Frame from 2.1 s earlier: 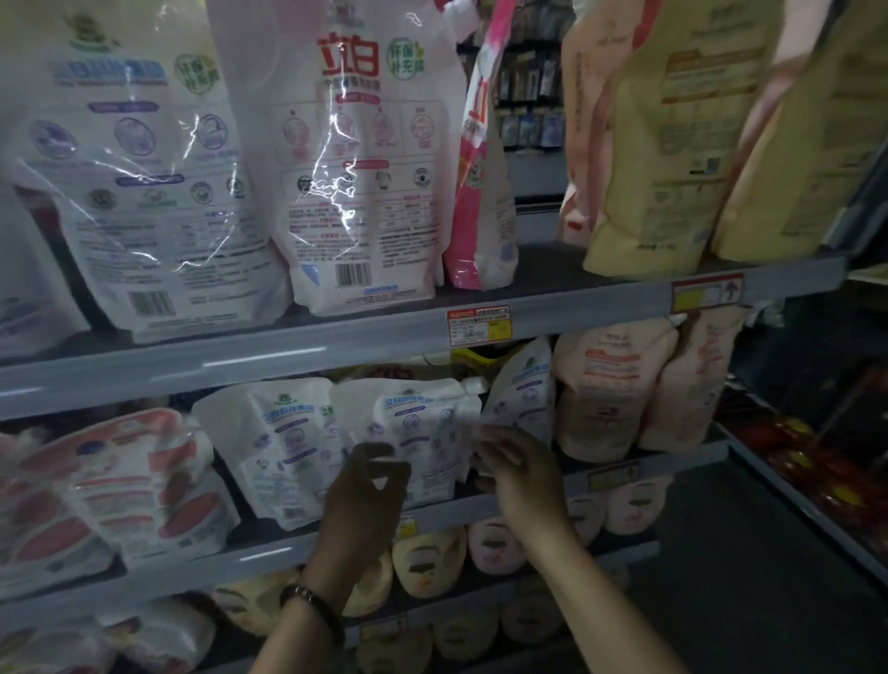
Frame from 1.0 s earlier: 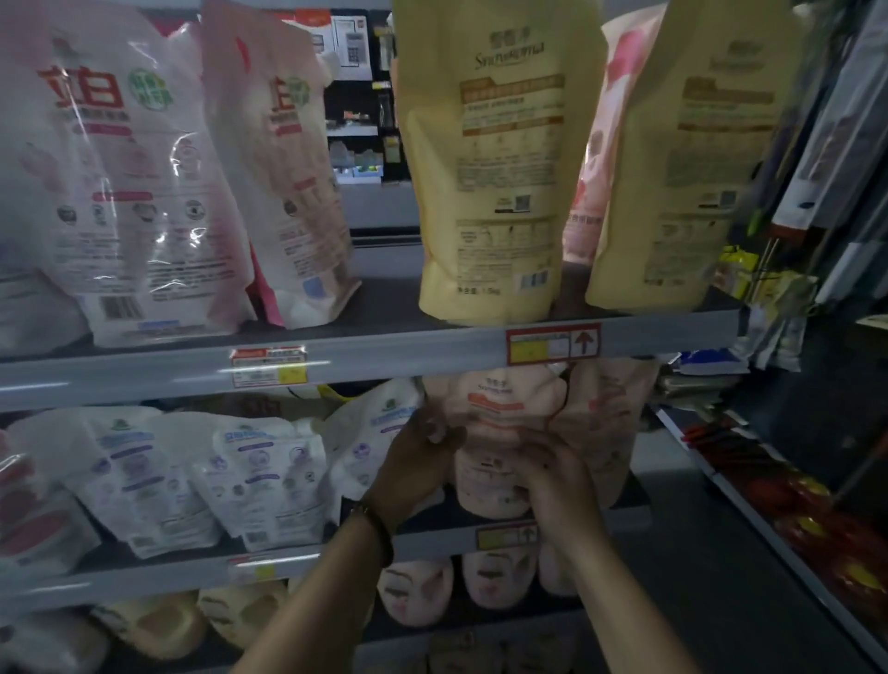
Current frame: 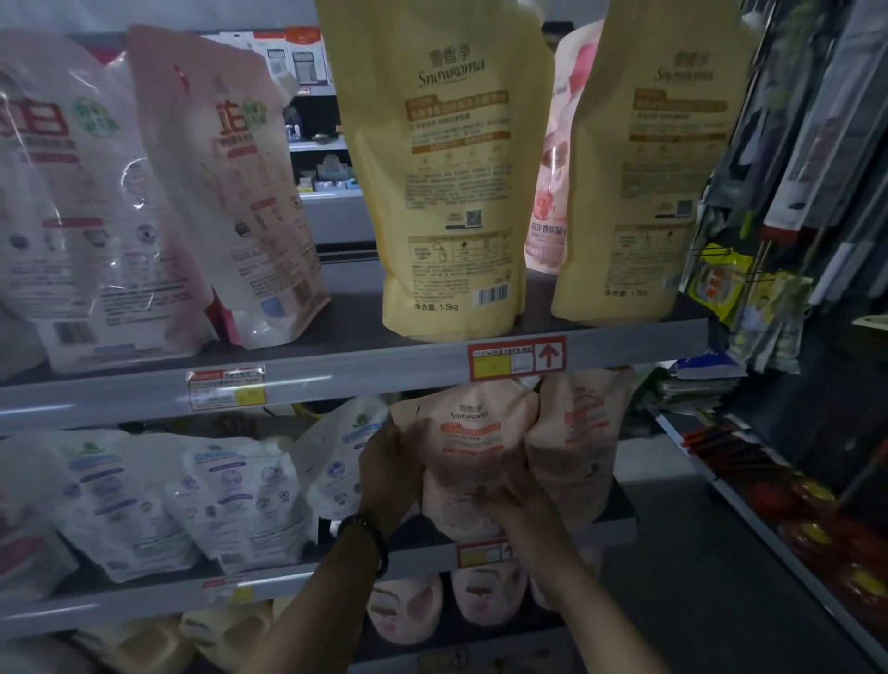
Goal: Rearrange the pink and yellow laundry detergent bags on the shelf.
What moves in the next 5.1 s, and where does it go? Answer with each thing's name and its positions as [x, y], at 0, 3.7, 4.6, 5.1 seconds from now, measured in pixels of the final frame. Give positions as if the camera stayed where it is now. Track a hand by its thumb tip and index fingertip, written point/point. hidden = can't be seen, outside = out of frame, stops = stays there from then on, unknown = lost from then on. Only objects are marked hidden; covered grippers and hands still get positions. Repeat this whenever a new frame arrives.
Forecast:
peach-pink detergent pouch: [468, 453] [299, 165] [320, 167] [316, 190]
left hand: [419, 422]/[425, 430] [132, 53]/[177, 111] [290, 173]/[234, 131] [398, 222]/[333, 141]
right hand: [469, 495]/[474, 458] [311, 305]/[324, 202] [346, 291]/[364, 244] [433, 272]/[481, 212]

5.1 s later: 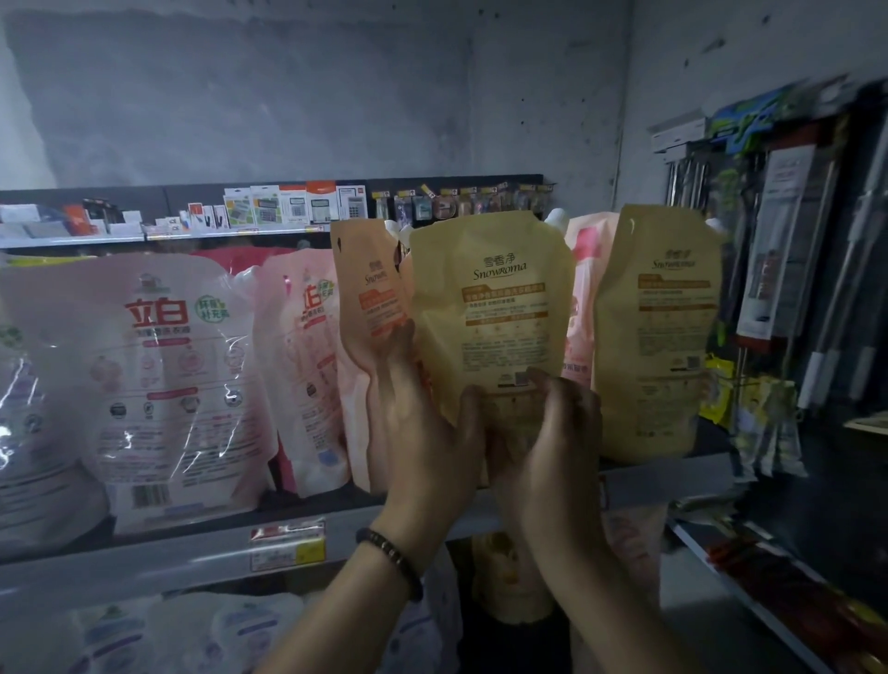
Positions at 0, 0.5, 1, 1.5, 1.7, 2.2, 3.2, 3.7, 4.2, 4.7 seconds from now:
yellow detergent pouch: [493, 341] [494, 340] [507, 342] [494, 346] [504, 401] [521, 545] [516, 616] [515, 611] [516, 610] [531, 609]
left hand: [462, 387]/[410, 324] [485, 390]/[478, 361] [485, 381]/[468, 368] [452, 390]/[440, 376] [445, 442]/[445, 431] [446, 556]/[459, 544] [448, 618]/[462, 626] [450, 627]/[466, 630] [450, 627]/[460, 641] [550, 660]/[552, 658]
right hand: [489, 425]/[531, 376] [487, 433]/[538, 361] [505, 402]/[540, 350] [530, 415]/[589, 341] [539, 449]/[594, 360] [607, 527]/[602, 522] [563, 588]/[559, 588] [566, 594]/[573, 609] [575, 602]/[578, 621] [606, 631]/[605, 637]

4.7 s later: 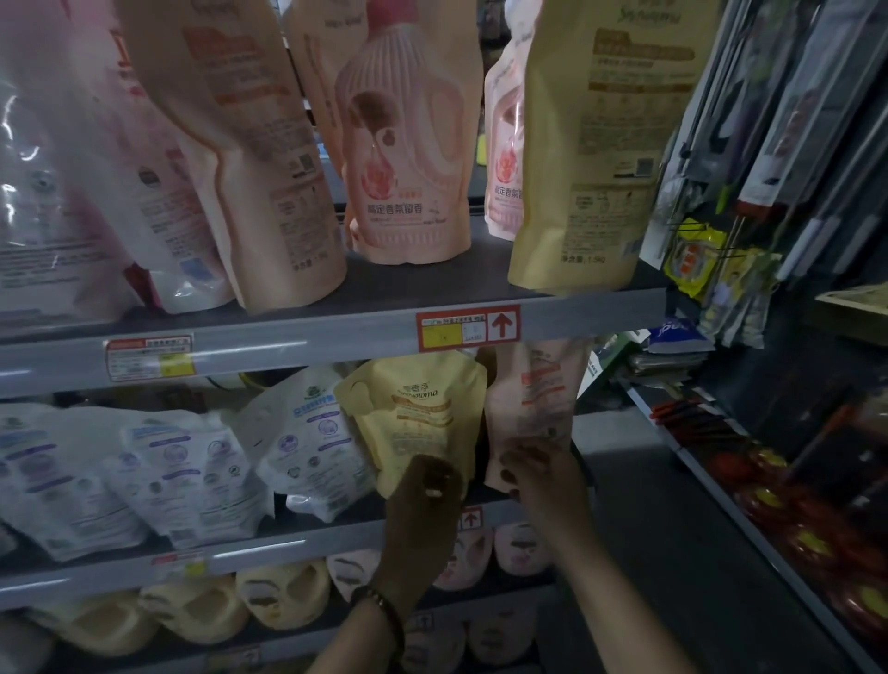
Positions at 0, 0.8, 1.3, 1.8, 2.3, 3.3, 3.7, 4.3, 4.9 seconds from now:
peach-pink detergent pouch: [534, 410] [548, 405] [559, 405] [574, 417] [580, 430] [561, 287] [449, 139] [399, 3] [387, 116]
left hand: [453, 474]/[454, 473] [523, 429]/[518, 409] [528, 426]/[517, 405] [523, 413]/[520, 416] [508, 422]/[521, 429] [415, 286]/[439, 309] [311, 114]/[339, 180] outside/[294, 20] [283, 81]/[307, 122]
right hand: [508, 453]/[507, 458] [565, 408]/[580, 395] [580, 383]/[579, 361] [588, 399]/[582, 401] [601, 410]/[599, 406] [651, 231]/[610, 250] [566, 83]/[546, 103] outside [484, 74]/[460, 84]

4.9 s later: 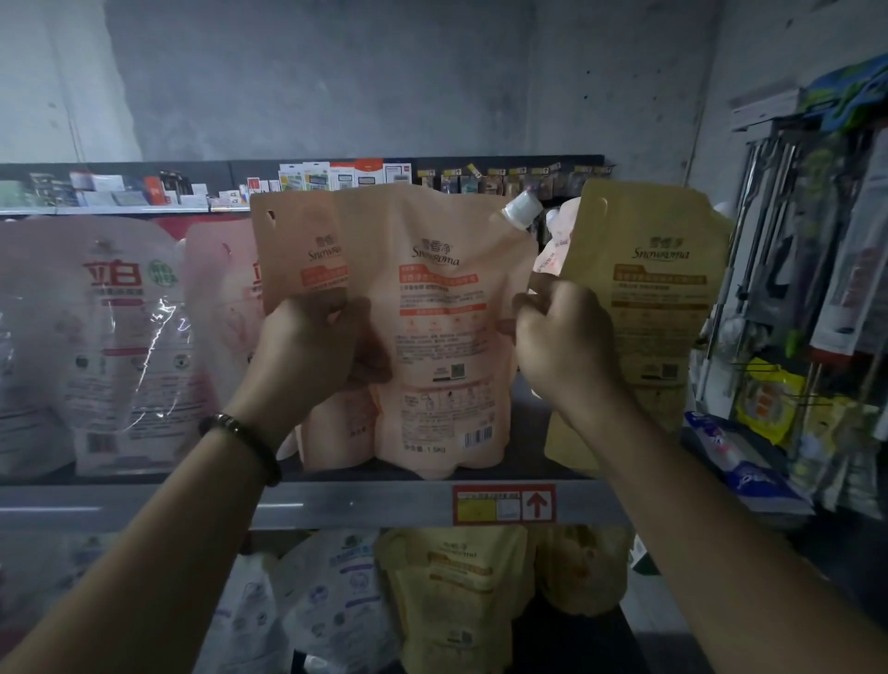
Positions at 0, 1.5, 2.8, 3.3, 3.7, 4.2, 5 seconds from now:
yellow detergent pouch: [645, 320] [626, 332] [639, 314] [700, 248] [752, 317] [749, 477] [642, 605]
left hand: [363, 303]/[376, 327] [587, 334]/[591, 331] [573, 321]/[583, 326] [598, 282]/[616, 286] [636, 342]/[657, 339] [646, 482]/[677, 487] [577, 593]/[588, 606]
right hand: [519, 297]/[500, 300] [692, 323]/[670, 310] [731, 316]/[753, 326] [833, 268]/[856, 276] outside outside [740, 613]/[743, 622]

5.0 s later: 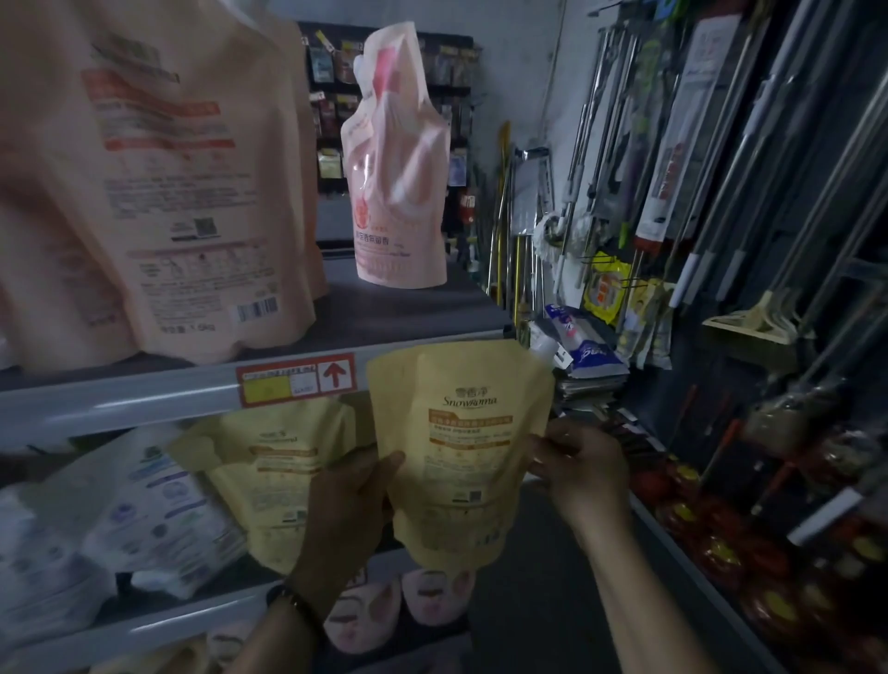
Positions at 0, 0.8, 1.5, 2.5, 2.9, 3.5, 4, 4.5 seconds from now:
peach-pink detergent pouch: [180, 174] [180, 174] [180, 174] [180, 174] [180, 174] [189, 186] [235, 194] [333, 189]
yellow detergent pouch: [458, 452] [433, 449] [424, 452] [410, 451] stops
left hand: [393, 451]/[403, 460] [379, 458]/[388, 467] [373, 458]/[381, 462] [273, 376]/[293, 375] [134, 284]/[129, 265] [160, 246]/[81, 185] [221, 269]/[182, 211] [317, 258]/[270, 178]
right hand: [525, 438]/[525, 444] [488, 443]/[495, 445] [474, 433]/[474, 425] [413, 353]/[409, 342] [295, 262]/[294, 251] [186, 236]/[222, 174] [231, 247]/[284, 180] [327, 236]/[377, 170]

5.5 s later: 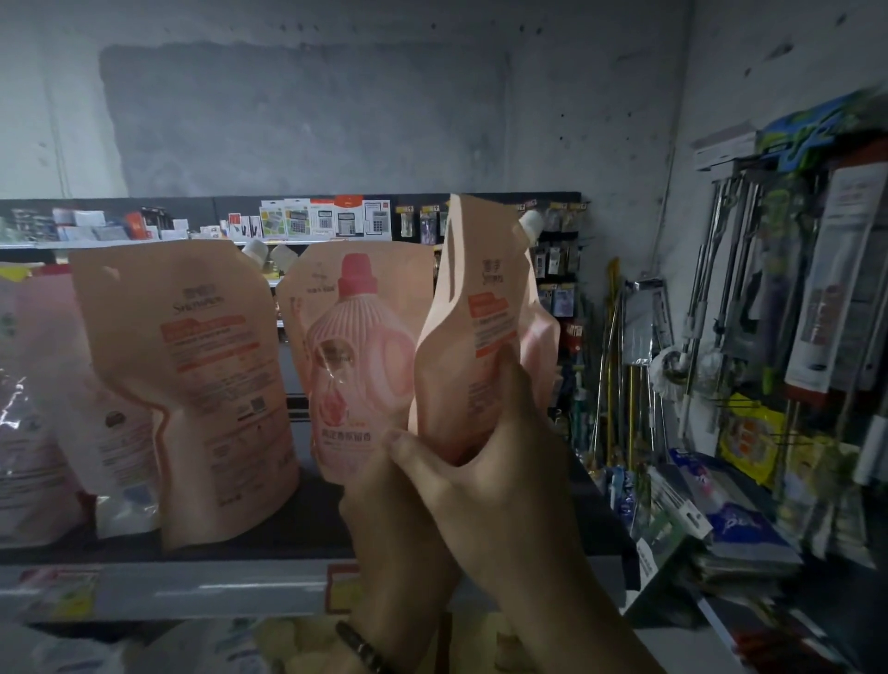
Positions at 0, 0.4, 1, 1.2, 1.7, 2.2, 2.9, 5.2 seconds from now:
peach-pink detergent pouch: hidden hidden hidden hidden [532, 388] [526, 387] [532, 382] [476, 397]
pink detergent pouch with bottle picture: [541, 347] hidden hidden hidden hidden hidden hidden [561, 358]

